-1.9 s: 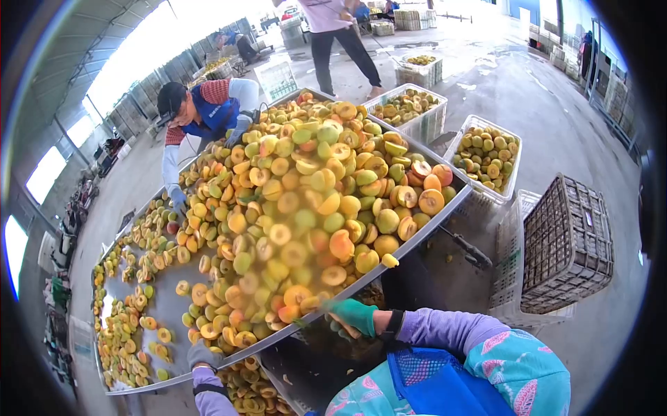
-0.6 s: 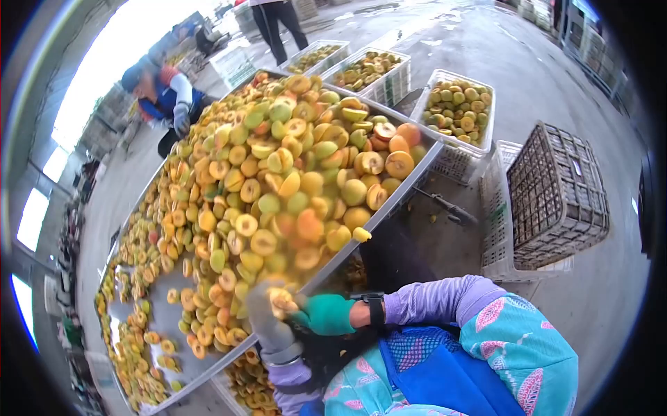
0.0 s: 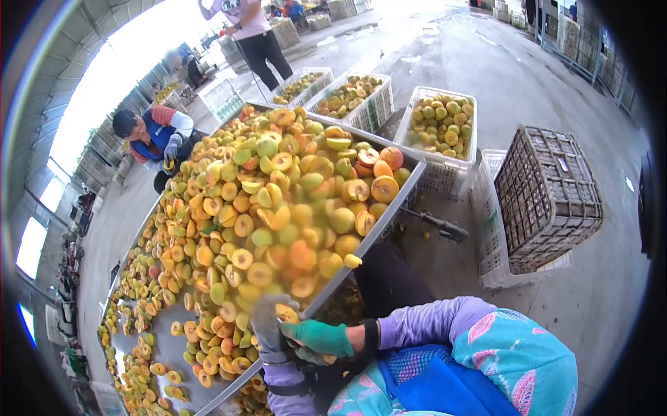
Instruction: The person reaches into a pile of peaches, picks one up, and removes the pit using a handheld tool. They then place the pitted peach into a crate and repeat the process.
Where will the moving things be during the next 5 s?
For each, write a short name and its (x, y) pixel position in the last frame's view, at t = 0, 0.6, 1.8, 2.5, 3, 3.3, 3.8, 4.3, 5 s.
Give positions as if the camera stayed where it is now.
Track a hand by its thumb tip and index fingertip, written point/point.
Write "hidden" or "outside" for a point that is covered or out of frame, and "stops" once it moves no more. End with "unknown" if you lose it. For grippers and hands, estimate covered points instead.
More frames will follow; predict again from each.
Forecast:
wooden-handled pitting tool: (311, 344) (316, 331) (308, 331) (257, 349) (263, 341) (269, 344) (270, 341) (276, 339) (286, 336)
yellow peach half: hidden hidden hidden (231, 350) (250, 343) (257, 344) (256, 337) (272, 324) (277, 326)
left hand: (271, 304)/(283, 302) (217, 356)/(209, 357) (232, 364)/(220, 355) (218, 353)/(221, 338) (261, 340)/(248, 335) (251, 340)/(248, 333) (239, 339)/(242, 328) (262, 330)/(256, 320) (268, 320)/(275, 309)
right hand: (279, 326)/(293, 343) (292, 316)/(305, 335) (288, 313)/(299, 330) (260, 356)/(268, 346) (263, 352)/(269, 339) (267, 352)/(273, 341) (266, 347)/(275, 343) (269, 344)/(276, 357) (271, 334)/(284, 353)

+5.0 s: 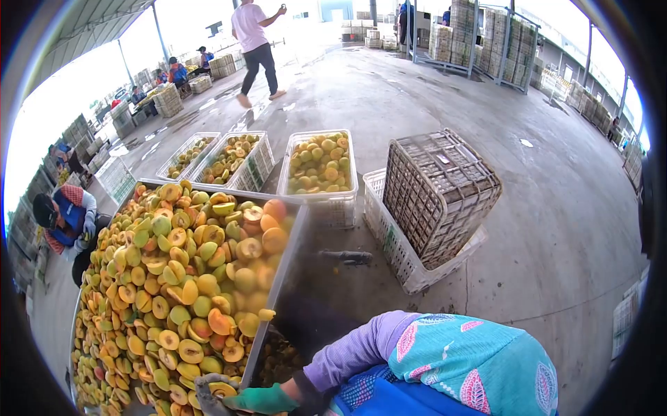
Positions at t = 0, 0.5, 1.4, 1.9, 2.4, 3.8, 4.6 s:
wooden-handled pitting tool: (236, 398) (247, 398) (268, 397) outside (235, 411) (247, 415) outside
yellow peach half: (222, 391) (227, 412) hidden hidden hidden hidden hidden
yellow-orange peach half: hidden hidden hidden outside (221, 408) (218, 398) hidden
left hand: (212, 388)/(214, 376) (218, 390)/(217, 383) outside outside (201, 411)/(207, 401) (196, 397)/(207, 390) outside
right hand: (222, 401)/(242, 414) outside (246, 391)/(263, 402) outside outside/(239, 412) (218, 407)/outside outside

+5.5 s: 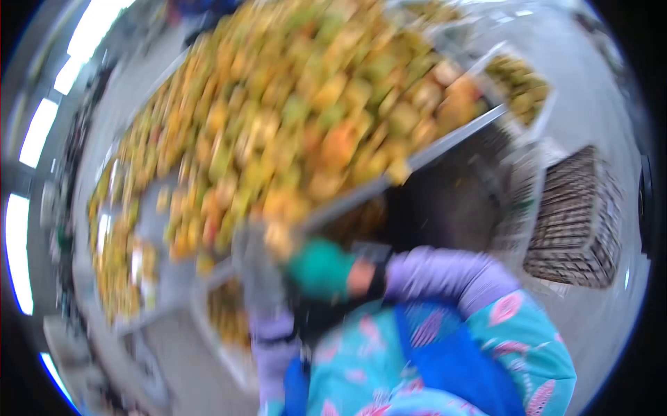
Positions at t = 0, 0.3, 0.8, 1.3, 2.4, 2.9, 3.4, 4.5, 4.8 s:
wooden-handled pitting tool: (289, 252) (300, 249) (296, 252) (305, 281) (274, 258) (277, 250) (296, 270) (249, 250) (258, 252)
golden peach half: (279, 238) (278, 216) (285, 213) (236, 280) hidden hidden hidden hidden hidden
yellow-green peach half: (205, 264) (205, 264) (205, 264) (205, 264) (263, 244) (266, 232) (275, 230) hidden hidden
red-blushed peach half: (211, 231) (211, 231) (211, 231) (211, 231) (211, 231) (211, 231) (211, 231) (215, 246) (248, 244)
left hand: (261, 236)/(263, 226) (258, 195)/(269, 205) (275, 183)/(283, 194) (217, 270)/(227, 268) (237, 241)/(254, 230) (244, 222)/(260, 217) (257, 214)/(275, 217) (209, 242)/(209, 227) (225, 237)/(242, 229)
right hand: (276, 260)/(273, 253) (277, 232)/(276, 242) (271, 227)/(283, 257) (285, 255)/(301, 283) (269, 266)/(283, 264) (269, 254)/(273, 263) (273, 245)/(277, 270) (250, 253)/(264, 252) (255, 262)/(271, 254)

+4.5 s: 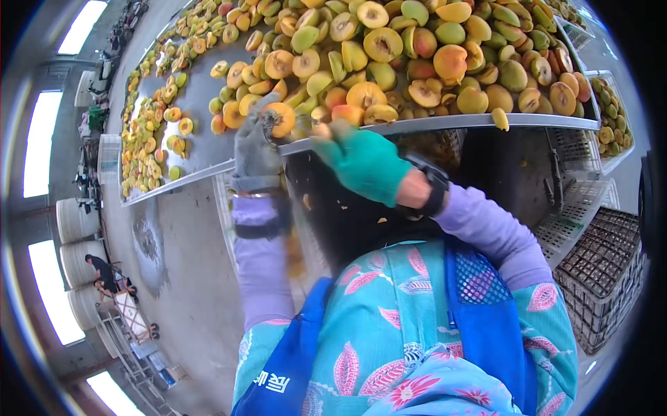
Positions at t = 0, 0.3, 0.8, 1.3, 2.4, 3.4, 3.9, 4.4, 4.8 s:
wooden-handled pitting tool: (323, 133) (332, 139) (350, 136) (368, 133) (403, 168) (288, 131) (331, 135) (356, 128) (372, 159)
red-blushed peach half: (277, 120) (322, 127) (339, 126) (357, 117) (358, 105) hidden hidden hidden hidden
yellow peach half: hidden hidden hidden hidden hidden (278, 123) (320, 120) (349, 103) (350, 98)
left hand: (272, 113)/(277, 97) (296, 111)/(320, 108) (317, 114)/(326, 105) (352, 98)/(356, 94) (334, 84)/(360, 86) (273, 113)/(270, 101) (297, 101)/(318, 98) (326, 83)/(341, 87) (323, 74)/(342, 81)
right hand: (324, 137)/(339, 141) (327, 149)/(345, 146) (343, 159)/(350, 160) (363, 132)/(357, 143) (389, 125)/(392, 168) (289, 140)/(308, 136) (322, 141)/(330, 143) (347, 123)/(343, 130) (353, 105)/(354, 151)

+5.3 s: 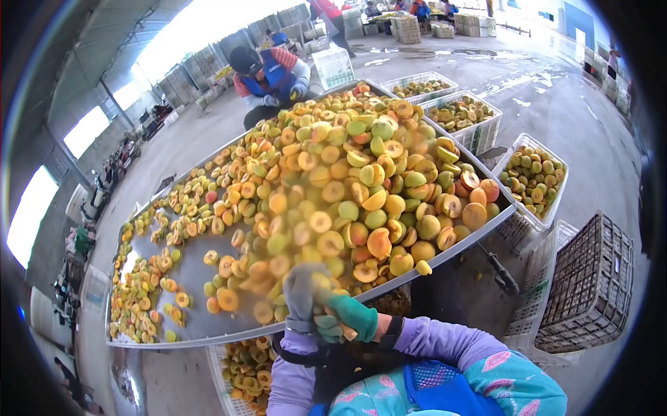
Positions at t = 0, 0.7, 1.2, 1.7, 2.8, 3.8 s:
wooden-handled pitting tool: (336, 317) (353, 331) (306, 316) (319, 316) (364, 312) (304, 314)
yellow-orange peach half: (264, 311) (264, 311) (287, 316) (311, 306) hidden hidden
left hand: (308, 269)/(321, 269) (249, 332)/(249, 329) (283, 309)/(281, 301) (292, 297)/(305, 291) (265, 331)/(253, 326) (290, 308)/(293, 299)
right hand: (319, 288)/(323, 311) (337, 311)/(335, 326) (308, 321)/(317, 319) (313, 319)/(317, 320) (357, 291)/(353, 307) (304, 323)/(310, 318)

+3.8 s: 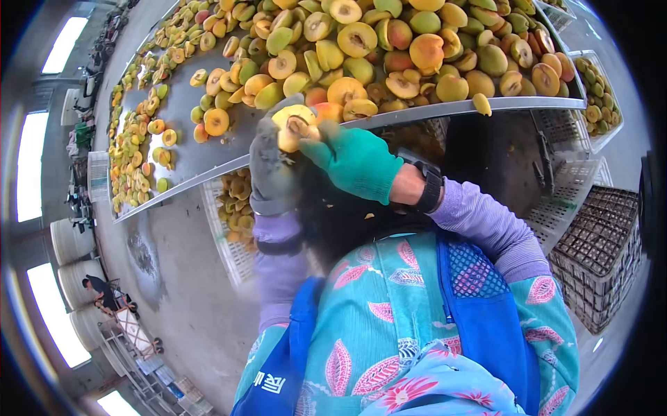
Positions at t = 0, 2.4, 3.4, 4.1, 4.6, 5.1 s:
wooden-handled pitting tool: (310, 133) (416, 123) (318, 136) (346, 181) (328, 193) (374, 156)
yellow-green peach half: hidden hidden (298, 122) (329, 124) (284, 143) hidden
yellow-orange peach half: hidden hidden (269, 114) (269, 114) (269, 114) (285, 116)
left hand: (288, 122)/(295, 108) (279, 111)/(272, 100) (288, 121)/(294, 104) (306, 99)/(329, 105) (265, 144)/(281, 134) (284, 117)/(278, 110)
right hand: (310, 146)/(319, 140) (404, 132)/(402, 136) (315, 148)/(330, 140) (324, 150)/(324, 175) (307, 162)/(318, 198) (355, 123)/(353, 143)

